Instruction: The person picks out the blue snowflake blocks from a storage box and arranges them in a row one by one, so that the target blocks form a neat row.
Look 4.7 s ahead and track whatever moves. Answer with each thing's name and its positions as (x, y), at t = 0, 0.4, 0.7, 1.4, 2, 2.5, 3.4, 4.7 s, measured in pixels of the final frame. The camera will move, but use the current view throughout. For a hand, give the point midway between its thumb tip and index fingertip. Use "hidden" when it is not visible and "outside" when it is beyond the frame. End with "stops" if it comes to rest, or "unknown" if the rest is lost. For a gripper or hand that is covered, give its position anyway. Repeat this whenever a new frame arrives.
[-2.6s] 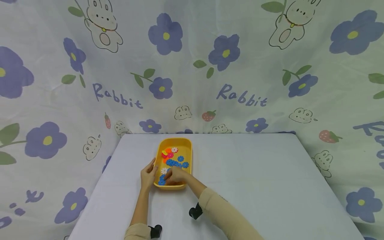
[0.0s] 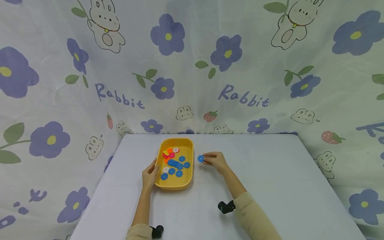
blue snowflake block: (201, 159) (209, 161) (209, 165) stops
blue snowflake block: (164, 176) (164, 176) (164, 176) (164, 176) (164, 176) (164, 176) hidden (200, 159)
right hand: (200, 158) (209, 162) (210, 165) (203, 159) (176, 160) (159, 176) (154, 183) (199, 159)

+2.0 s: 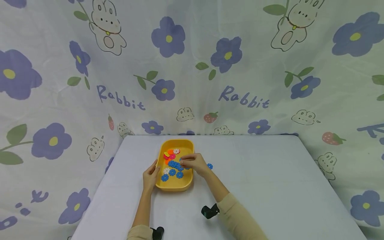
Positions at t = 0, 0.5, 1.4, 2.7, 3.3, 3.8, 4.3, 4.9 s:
blue snowflake block: (165, 177) (165, 177) hidden (200, 160) (218, 164) (216, 166) stops
right hand: (177, 161) (159, 177) (155, 184) (200, 160) (219, 165) (217, 167) (217, 168) (181, 169)

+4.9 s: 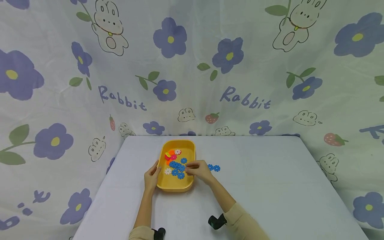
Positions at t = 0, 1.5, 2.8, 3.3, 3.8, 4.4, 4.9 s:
blue snowflake block: (175, 173) (163, 180) (193, 161) (219, 161) (224, 168) stops
right hand: (182, 170) (160, 182) (192, 162) (219, 162) (225, 169) (224, 168) (205, 163)

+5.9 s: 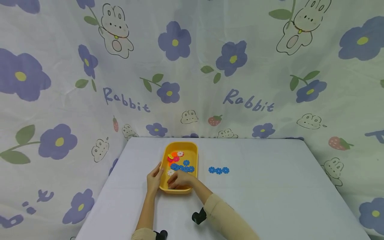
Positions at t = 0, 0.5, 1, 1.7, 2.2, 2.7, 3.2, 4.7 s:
blue snowflake block: (171, 186) (168, 186) (165, 186) (167, 186) (168, 186) (174, 177) (181, 167) (232, 170)
right hand: (164, 188) (162, 186) (164, 191) (159, 187) (164, 182) (160, 188) (178, 167) (233, 171)

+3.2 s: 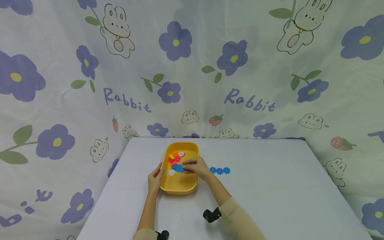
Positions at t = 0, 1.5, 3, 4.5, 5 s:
blue snowflake block: (182, 167) (233, 171) hidden (233, 173) (233, 173)
right hand: (179, 167) (235, 172) (218, 166) (170, 192) (172, 171)

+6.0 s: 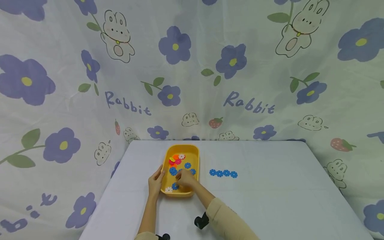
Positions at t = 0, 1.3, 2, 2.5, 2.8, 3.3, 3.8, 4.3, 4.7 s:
blue snowflake block: (175, 186) (175, 172) (211, 164) (235, 167) (242, 174) stops
right hand: (171, 184) (173, 172) (211, 164) (236, 169) (243, 175) (242, 175) (243, 173) (202, 170) (178, 171)

